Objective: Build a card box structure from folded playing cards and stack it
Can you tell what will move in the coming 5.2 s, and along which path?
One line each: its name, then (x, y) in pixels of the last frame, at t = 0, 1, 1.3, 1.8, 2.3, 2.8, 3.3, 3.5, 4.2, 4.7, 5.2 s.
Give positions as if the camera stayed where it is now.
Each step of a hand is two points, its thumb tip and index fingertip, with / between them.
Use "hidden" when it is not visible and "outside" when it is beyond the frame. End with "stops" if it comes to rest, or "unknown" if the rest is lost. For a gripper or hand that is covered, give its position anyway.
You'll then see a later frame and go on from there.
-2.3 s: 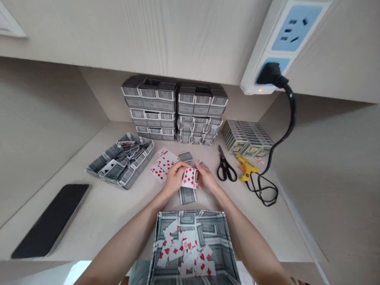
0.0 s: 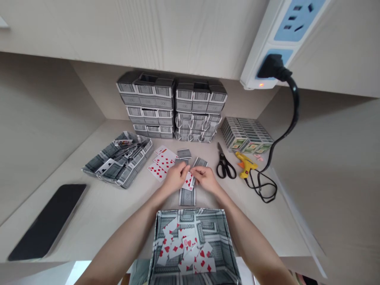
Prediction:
folded red-diamond playing card piece with grey back: (189, 181) (191, 169) (189, 167) (190, 171) (189, 162) (189, 162) (190, 162) (189, 161) (192, 164) (188, 167) (188, 169)
left hand: (190, 168)/(185, 175) (193, 171)/(189, 169) (190, 168)/(185, 168) (191, 172)/(188, 172) (188, 164)/(188, 165) (190, 166)/(187, 165) (193, 173)/(187, 173) (191, 168)/(185, 173) (190, 168)/(185, 175) (185, 165)/(186, 164) (183, 165)/(182, 170)
right hand: (190, 171)/(190, 177) (197, 163)/(194, 164) (196, 164)/(195, 165) (195, 166)/(193, 163) (197, 163)/(199, 164) (193, 165)/(194, 170) (194, 166)/(196, 170) (193, 166)/(194, 170) (196, 163)/(194, 168) (193, 165)/(190, 166) (192, 166)/(193, 166)

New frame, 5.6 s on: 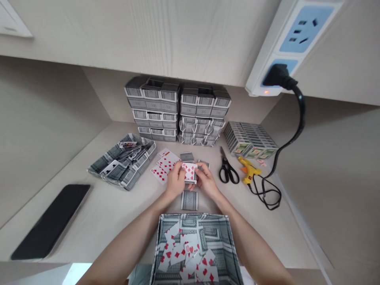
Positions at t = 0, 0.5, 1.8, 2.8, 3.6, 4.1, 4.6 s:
left hand: (183, 169)/(185, 171) (185, 169)/(187, 169) (188, 173)/(189, 175) (192, 168)/(194, 167) (189, 167)/(192, 169) (188, 167)/(192, 168) (191, 170)/(191, 170)
right hand: (195, 170)/(194, 167) (195, 170)/(195, 169) (194, 170)/(188, 179) (191, 172)/(186, 172) (191, 172)/(186, 176) stops

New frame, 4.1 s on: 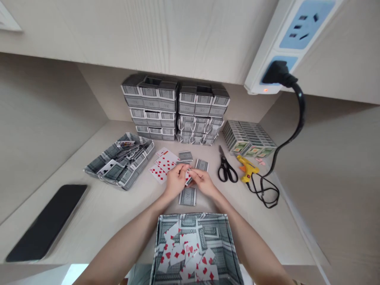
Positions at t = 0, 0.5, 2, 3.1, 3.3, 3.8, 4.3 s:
folded red-diamond playing card piece with grey back: (188, 177) (188, 176) (191, 166) (193, 173) stops
left hand: (187, 166)/(190, 167) (189, 169)/(190, 169) (186, 163)/(188, 167) (192, 168)/(189, 179) (192, 168)/(189, 180) (189, 166)/(187, 173) (192, 169)/(189, 178)
right hand: (190, 172)/(186, 177) (190, 170)/(188, 176) (197, 165)/(191, 167) (197, 164)/(195, 171) (196, 165)/(197, 171) (200, 163)/(195, 173) (199, 166)/(198, 175)

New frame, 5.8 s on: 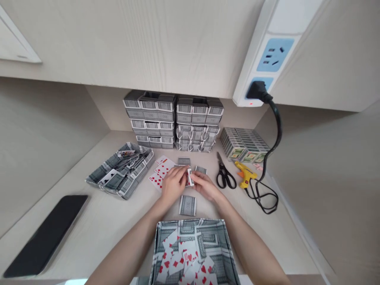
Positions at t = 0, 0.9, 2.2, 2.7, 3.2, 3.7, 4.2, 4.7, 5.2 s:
folded red-diamond playing card piece with grey back: (189, 177) (195, 171) (189, 176) (191, 178) (194, 173) (195, 177) (188, 177) stops
left hand: (185, 176)/(190, 169) (178, 170)/(178, 168) (185, 184)/(186, 185) (194, 188)/(190, 183) (191, 185)/(189, 187) (191, 185)/(190, 171) (185, 185)/(189, 170) stops
right hand: (192, 176)/(189, 175) (201, 170)/(195, 165) (190, 177)/(190, 166) (192, 178)/(190, 170) (190, 182)/(193, 170) (189, 186)/(192, 169) (192, 177)/(191, 173) (192, 177)/(194, 177) (195, 173)/(191, 176)

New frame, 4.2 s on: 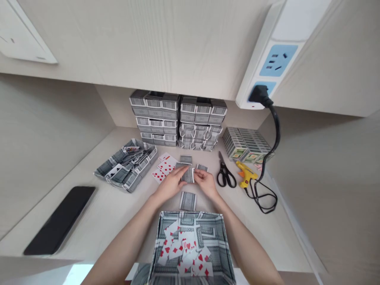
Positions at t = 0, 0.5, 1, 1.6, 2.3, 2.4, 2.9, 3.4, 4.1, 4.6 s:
flat red-diamond playing card: (168, 165) (168, 165) (168, 165) (168, 165) (171, 167) (171, 166) (184, 168) (198, 164) (208, 161) (202, 167)
folded grey-backed card square: (182, 165) (182, 165) (182, 165) (182, 165) (182, 165) (182, 165) (182, 165) (182, 165) (182, 165) (188, 171)
left hand: (185, 182)/(190, 167) (184, 182)/(190, 168) (187, 182)/(192, 168) (192, 182)/(194, 168) (175, 173)/(169, 162) (175, 174)/(168, 160) (186, 176)/(181, 158) (180, 172)/(170, 156) (174, 172)/(167, 157) (186, 178)/(185, 165)
right hand: (193, 174)/(192, 171) (193, 174)/(195, 175) (196, 171)/(192, 173) (193, 176)/(192, 172) (202, 170)/(206, 166) (203, 170)/(205, 166) (199, 170)/(194, 174) (202, 168)/(200, 172) (212, 165)/(215, 166) (203, 168)/(204, 169)

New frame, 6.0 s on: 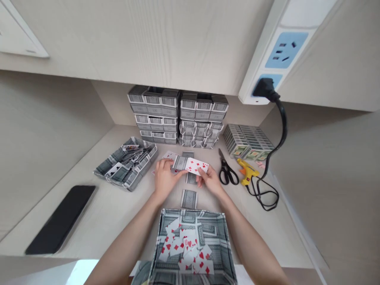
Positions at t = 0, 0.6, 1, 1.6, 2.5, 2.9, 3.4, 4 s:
folded red-diamond playing card piece with grey back: (192, 179) (192, 179) (192, 179) (192, 179) (198, 168) (200, 166) stops
flat red-diamond playing card: (197, 166) (196, 168) (196, 169) (195, 164) (183, 157) (186, 160) (185, 158) (188, 162)
folded grey-backed card square: (180, 163) (183, 165) (185, 166) (182, 162) (171, 159) (175, 161) stops
left hand: (186, 171)/(175, 164) (188, 174)/(178, 166) (191, 176)/(181, 168) (183, 167)/(175, 163) (174, 164)/(171, 162) (178, 166)/(176, 162) (176, 165)/(175, 160) (178, 169)/(178, 163)
right hand: (199, 169)/(200, 170) (199, 170)/(199, 172) (196, 171)/(197, 174) (196, 172)/(197, 169) (196, 176)/(204, 159) stops

